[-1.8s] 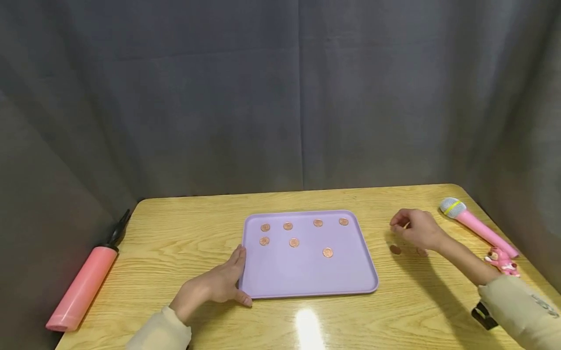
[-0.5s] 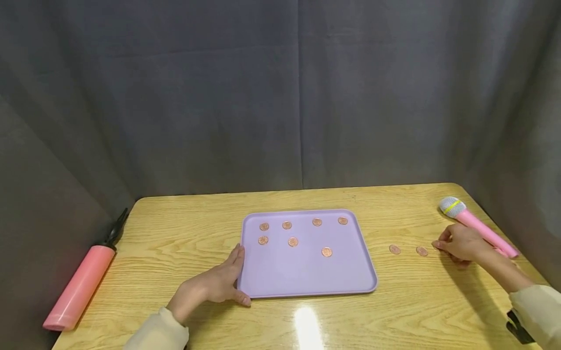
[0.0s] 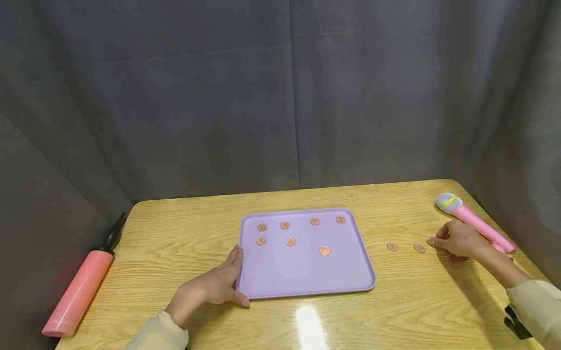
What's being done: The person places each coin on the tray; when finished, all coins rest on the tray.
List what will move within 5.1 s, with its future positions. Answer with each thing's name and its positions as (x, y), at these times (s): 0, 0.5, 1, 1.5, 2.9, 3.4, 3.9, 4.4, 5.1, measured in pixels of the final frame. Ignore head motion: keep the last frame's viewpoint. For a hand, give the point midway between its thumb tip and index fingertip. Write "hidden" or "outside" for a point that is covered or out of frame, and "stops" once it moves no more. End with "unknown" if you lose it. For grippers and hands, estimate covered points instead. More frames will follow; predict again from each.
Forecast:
copper coin: (431, 242) (432, 242) (434, 238) (434, 237) (359, 242) (352, 260) (298, 267) (270, 273) (267, 276)
right hand: (426, 238) (426, 239) (425, 237) (423, 236) (353, 237) (350, 251) (298, 259) (268, 264) (266, 267)

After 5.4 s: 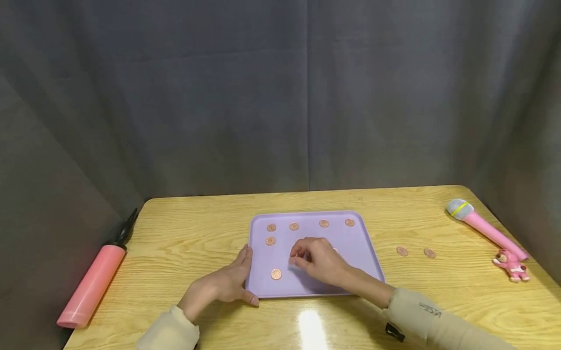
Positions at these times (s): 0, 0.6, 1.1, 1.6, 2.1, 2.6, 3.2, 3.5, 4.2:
copper coin: (401, 251) (401, 251) (401, 251) hidden hidden hidden (391, 260) (387, 257) (378, 246)
right hand: (294, 254) (375, 244) (376, 259) (390, 252) (401, 248) (400, 247) (384, 255) (381, 253) (375, 241)

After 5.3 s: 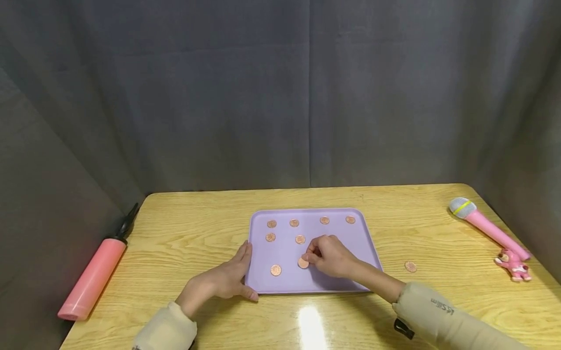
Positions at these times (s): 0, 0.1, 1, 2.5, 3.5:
right hand: (307, 255) (307, 255) (307, 259) (401, 260) (396, 255)

